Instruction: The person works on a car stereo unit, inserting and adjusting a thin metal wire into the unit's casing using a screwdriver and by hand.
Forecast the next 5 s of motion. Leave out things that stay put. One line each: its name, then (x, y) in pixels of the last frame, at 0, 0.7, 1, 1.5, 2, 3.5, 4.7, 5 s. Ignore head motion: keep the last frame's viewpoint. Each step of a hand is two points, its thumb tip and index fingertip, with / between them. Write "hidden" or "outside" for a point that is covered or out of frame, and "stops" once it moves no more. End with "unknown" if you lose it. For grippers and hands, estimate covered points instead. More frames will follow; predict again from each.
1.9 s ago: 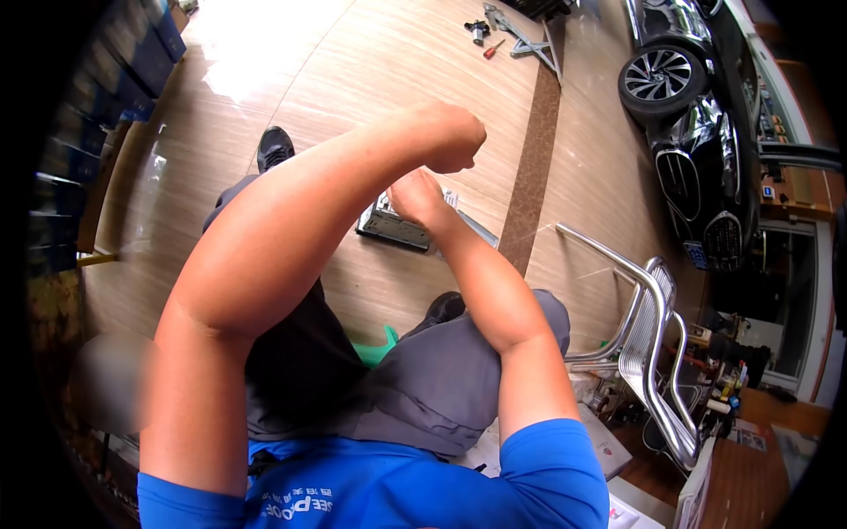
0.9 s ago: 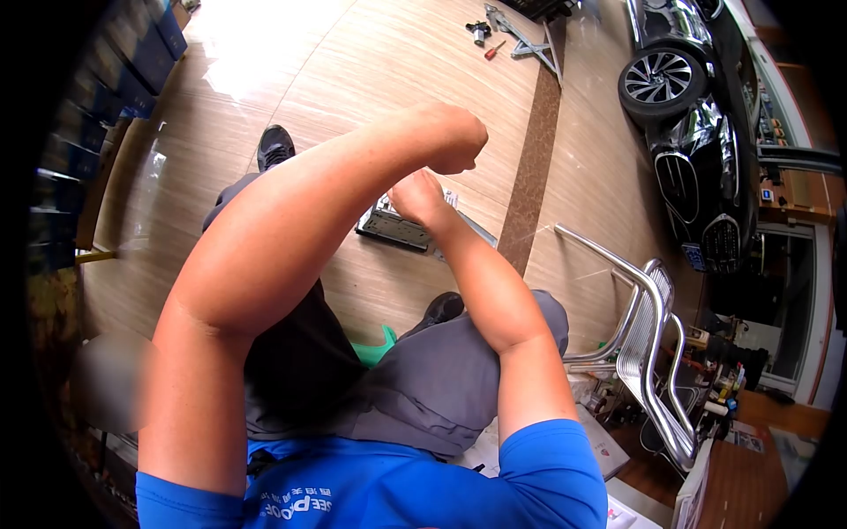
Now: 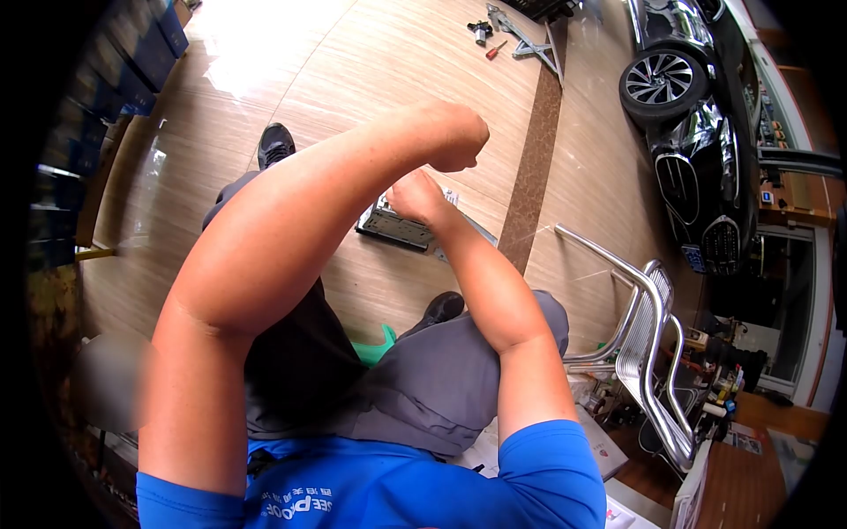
small screwdriver with green and black handle: hidden hidden hidden hidden hidden (497, 226) (459, 244) (465, 243)
left hand: (464, 165)/(461, 150) (466, 162)/(455, 153) (464, 165)/(459, 151) (465, 164)/(459, 152) (463, 166)/(458, 152) (489, 177)/(475, 173) (444, 177)/(447, 156) (441, 173)/(443, 154)
right hand: (394, 180)/(386, 168) (393, 179)/(385, 165) (395, 179)/(387, 166) (390, 180)/(383, 166) (389, 180)/(386, 167) (499, 243)/(496, 230) (457, 250)/(457, 251) (463, 245)/(463, 246)

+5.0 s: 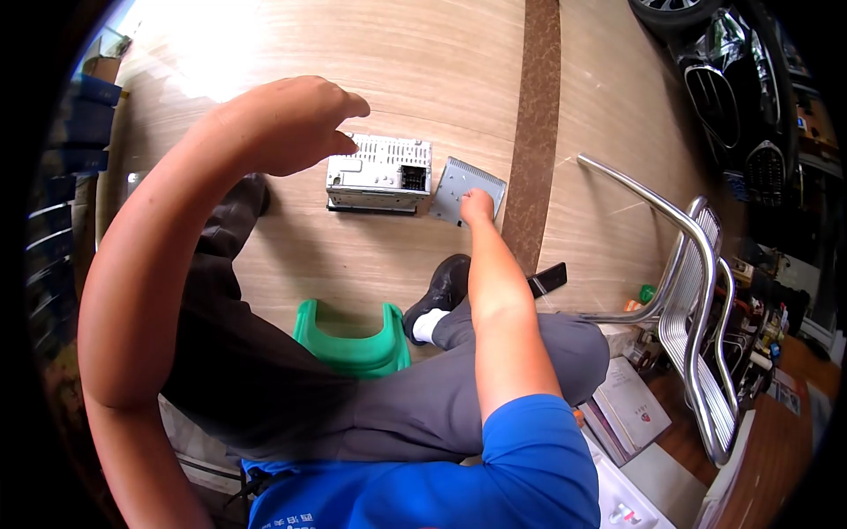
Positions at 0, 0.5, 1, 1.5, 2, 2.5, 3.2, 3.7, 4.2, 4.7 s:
small screwdriver with green and black handle: (464, 194) (459, 190) (452, 183) (481, 71) (487, 106) (516, 75) (479, 78) (440, 118) (429, 129) (430, 134)
tiny metal screw: hidden hidden hidden (444, 86) (432, 115) (455, 78) (430, 81) hidden hidden hidden
left hand: (344, 140)/(351, 109) (350, 154)/(358, 124) (354, 153)/(362, 125) (392, 80)/(388, 63) (452, 83)/(415, 118) (454, 59)/(436, 101) (421, 63)/(411, 85) (352, 119)/(346, 106) (342, 125)/(348, 98) (343, 124)/(339, 108)
right hand: (462, 198)/(463, 198) (454, 195)/(457, 193) (451, 192)/(455, 192) (450, 77)/(447, 83) (444, 116)/(442, 111) (455, 93)/(456, 94) (436, 87)/(437, 92) (436, 130)/(441, 127) (429, 146)/(435, 143) (430, 149)/(435, 145)

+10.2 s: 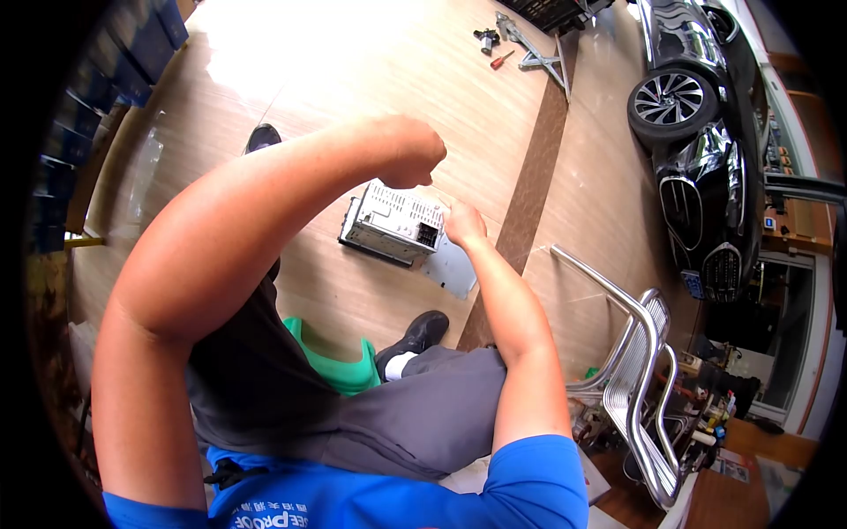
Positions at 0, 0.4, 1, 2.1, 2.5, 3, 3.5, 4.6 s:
small screwdriver with green and black handle: (446, 206) (453, 203) (444, 204) (486, 189) (513, 205) (476, 215) (475, 213) (467, 210)
left hand: (417, 181)/(416, 165) (417, 183)/(417, 166) (417, 184)/(418, 166) (428, 186)/(427, 169) (441, 175)/(446, 151) (434, 182)/(437, 159) (426, 191)/(428, 170) (428, 191)/(425, 173)
right hand: (445, 212)/(452, 213) (449, 207)/(457, 212) (444, 213)/(448, 211) (487, 206)/(486, 190) (507, 208)/(512, 202) (477, 211)/(480, 209) (475, 214)/(478, 209) (470, 212)/(474, 204)

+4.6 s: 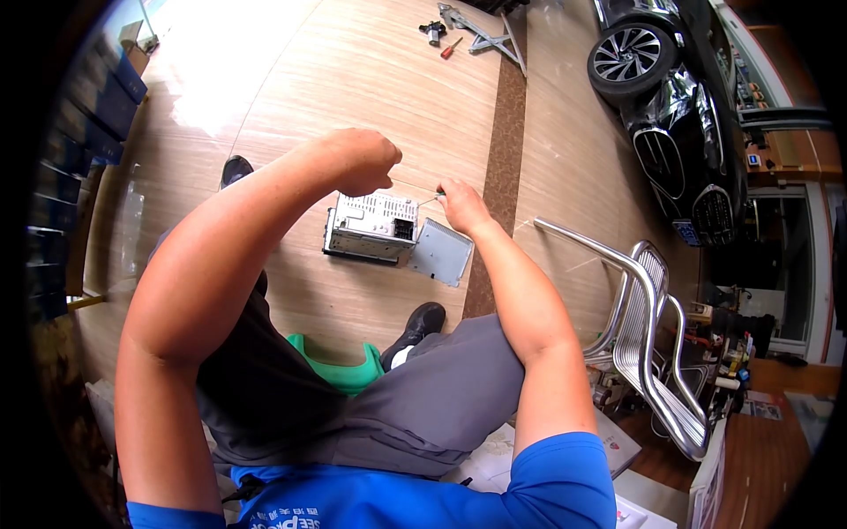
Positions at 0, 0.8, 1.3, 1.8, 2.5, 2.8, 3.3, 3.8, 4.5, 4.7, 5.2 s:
right hand: (438, 199)/(441, 190) (435, 196)/(437, 190) (433, 192)/(432, 190) (429, 192)/(430, 186) (434, 192)/(433, 178) stops

